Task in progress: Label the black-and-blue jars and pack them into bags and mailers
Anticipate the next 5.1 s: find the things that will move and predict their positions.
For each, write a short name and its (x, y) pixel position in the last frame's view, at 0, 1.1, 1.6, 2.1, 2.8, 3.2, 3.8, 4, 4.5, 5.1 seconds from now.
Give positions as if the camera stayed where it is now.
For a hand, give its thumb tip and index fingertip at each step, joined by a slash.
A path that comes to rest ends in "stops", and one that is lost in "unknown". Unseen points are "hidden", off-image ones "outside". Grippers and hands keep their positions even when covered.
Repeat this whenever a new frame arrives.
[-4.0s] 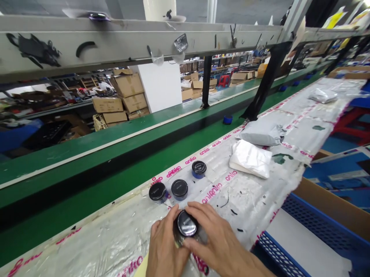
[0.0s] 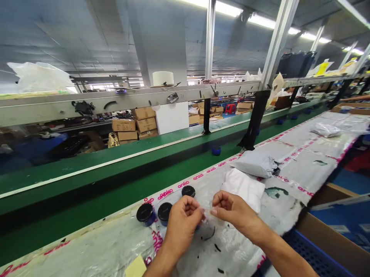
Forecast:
small clear plastic bag: (207, 213) (193, 190) (193, 189) (191, 200) (191, 195) (192, 197) (191, 193) (191, 195) (192, 200) (193, 211)
left hand: (204, 205)/(201, 209) (181, 198)/(186, 200) (181, 202)/(188, 202) (181, 212)/(186, 213) (189, 203)/(188, 200) (181, 200)/(185, 204) (180, 200)/(184, 203) (182, 204)/(184, 209) (181, 213)/(186, 218) (182, 220)/(186, 225)
right hand: (210, 207)/(213, 205) (205, 195)/(202, 200) (206, 201)/(203, 205) (208, 214)/(204, 216) (201, 203)/(199, 207) (205, 200)/(198, 200) (202, 199)/(200, 206) (204, 204)/(202, 209) (207, 213)/(204, 216) (207, 221)/(203, 226)

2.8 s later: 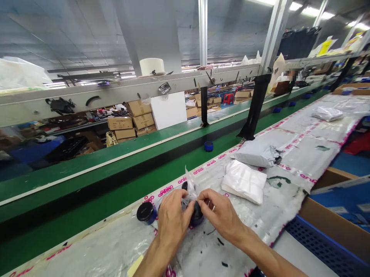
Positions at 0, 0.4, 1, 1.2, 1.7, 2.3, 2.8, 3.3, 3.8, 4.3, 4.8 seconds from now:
black-and-blue jar: (196, 213) (196, 213) (196, 213) (196, 213) (196, 213) (196, 213) (194, 211) (195, 210) (199, 206) (200, 202) (207, 178)
small clear plastic bag: (191, 192) (192, 194) (191, 190) (191, 191) (192, 197) (194, 207) (193, 204) (194, 205) (196, 202) (199, 203) (207, 178)
left hand: (189, 200)/(187, 197) (181, 198)/(185, 201) (180, 197)/(184, 200) (182, 201)/(185, 206) (182, 211)/(187, 215) (183, 217)/(187, 223) (191, 220)/(191, 205) (194, 221)/(190, 209) (195, 210)/(191, 209) (191, 195)/(193, 200) (199, 170)/(199, 173)
right hand: (202, 200)/(200, 204) (206, 195)/(199, 197) (202, 195)/(201, 202) (205, 200)/(202, 205) (208, 209)/(205, 212) (208, 217)/(205, 222) (209, 221)/(199, 203) (203, 219)/(199, 209) (207, 196)/(206, 202) (202, 195)/(203, 193) (216, 166)/(210, 166)

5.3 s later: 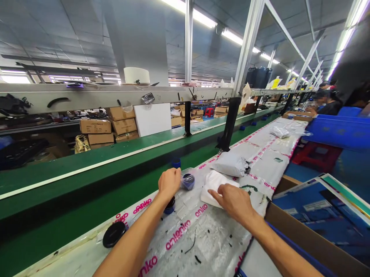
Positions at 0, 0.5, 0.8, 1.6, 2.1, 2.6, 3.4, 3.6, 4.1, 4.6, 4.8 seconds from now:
small clear plastic bag: hidden hidden hidden hidden hidden (218, 188) (205, 195) (185, 189) (167, 189) (171, 194) (170, 197)
left hand: (183, 173)/(178, 175) (182, 189)/(184, 189) (205, 200)/(205, 197) (210, 202)/(207, 197) (213, 196)/(215, 189) (215, 196)/(213, 191) (205, 187)/(201, 189) (175, 185)/(175, 187) (161, 197)/(157, 195) (159, 210)/(158, 212) (162, 212)/(158, 214)
right hand: (211, 187)/(219, 194) (212, 196)/(209, 195) (212, 193)/(211, 192) (216, 190)/(215, 191) (214, 191)/(217, 185) (220, 189)/(221, 185) (208, 183)/(208, 181) (193, 180)/(192, 176) (177, 194)/(171, 197) (179, 207)/(175, 210) (179, 211)/(176, 215)

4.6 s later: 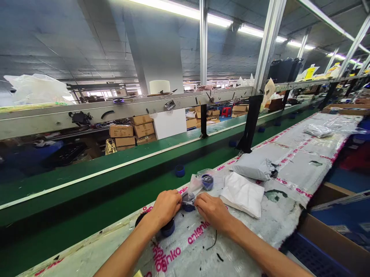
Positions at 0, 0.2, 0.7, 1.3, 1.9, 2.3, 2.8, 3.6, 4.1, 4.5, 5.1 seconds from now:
black-and-blue jar: (188, 202) (188, 202) (185, 191) (191, 190) (194, 189) stops
black-and-blue jar: (167, 226) (167, 226) (167, 226) (167, 226) (167, 226) (167, 226) (167, 226) (167, 226) (167, 226) (168, 224) (172, 207)
small clear plastic bag: (191, 192) (190, 194) (185, 186) (190, 189) (194, 187) stops
small clear plastic bag: hidden hidden hidden hidden hidden (226, 196) (198, 195) (168, 212) (167, 219) (167, 217) (173, 202)
left hand: (180, 205)/(179, 206) (183, 207)/(180, 208) (183, 198)/(180, 197) (182, 178)/(178, 180) (186, 173)/(185, 181) (223, 198)/(220, 196) (191, 195)/(189, 196) (154, 220)/(158, 222) (157, 230)/(158, 236) (158, 229)/(159, 232) (161, 204)/(163, 207)
right hand: (199, 204)/(196, 207) (199, 208)/(197, 211) (193, 190)/(189, 190) (199, 175)/(195, 174) (232, 194)/(236, 198) (229, 188)/(233, 196) (199, 192)/(205, 197) (179, 218)/(176, 221) (180, 229)/(179, 234) (181, 226)/(179, 231) (183, 195)/(182, 198)

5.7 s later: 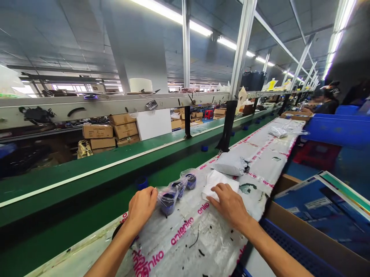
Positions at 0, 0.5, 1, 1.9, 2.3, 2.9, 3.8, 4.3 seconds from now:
black-and-blue jar: (119, 233) (119, 233) (119, 233) (119, 233) (119, 233) (119, 233) (119, 233) (117, 217)
small clear plastic bag: hidden hidden hidden (141, 209) (130, 218) (131, 218) (125, 234) (121, 212)
left hand: (155, 188)/(156, 197) (167, 207)/(164, 184) (194, 210)/(198, 200) (131, 207)/(132, 210) (113, 226)/(112, 230) (112, 236)/(112, 241) (107, 259)/(111, 267) (120, 228)/(116, 234)
right hand: (210, 193)/(210, 191) (215, 194)/(213, 197) (215, 189)/(216, 193) (150, 198)/(151, 201) (138, 221)/(133, 226) (141, 225)/(138, 229) (141, 241)/(139, 247) (137, 218)/(135, 224)

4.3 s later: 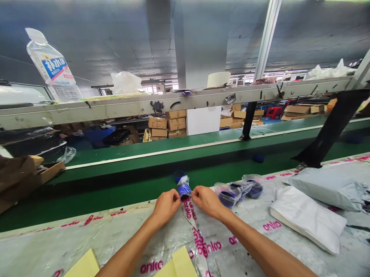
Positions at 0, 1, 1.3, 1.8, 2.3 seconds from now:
black-and-blue jar: (184, 189) (199, 201) (203, 203) (217, 196) (216, 198)
small clear plastic bag: (184, 187) (194, 202) (200, 204) (215, 195) (212, 198)
left hand: (183, 199)/(180, 201) (194, 195)/(192, 193) (206, 217)/(209, 198) (218, 203)/(215, 190) (213, 191)/(207, 176)
right hand: (196, 197)/(194, 201) (199, 211)/(199, 211) (206, 202)/(204, 202) (223, 195)/(222, 196) (213, 205)/(209, 189)

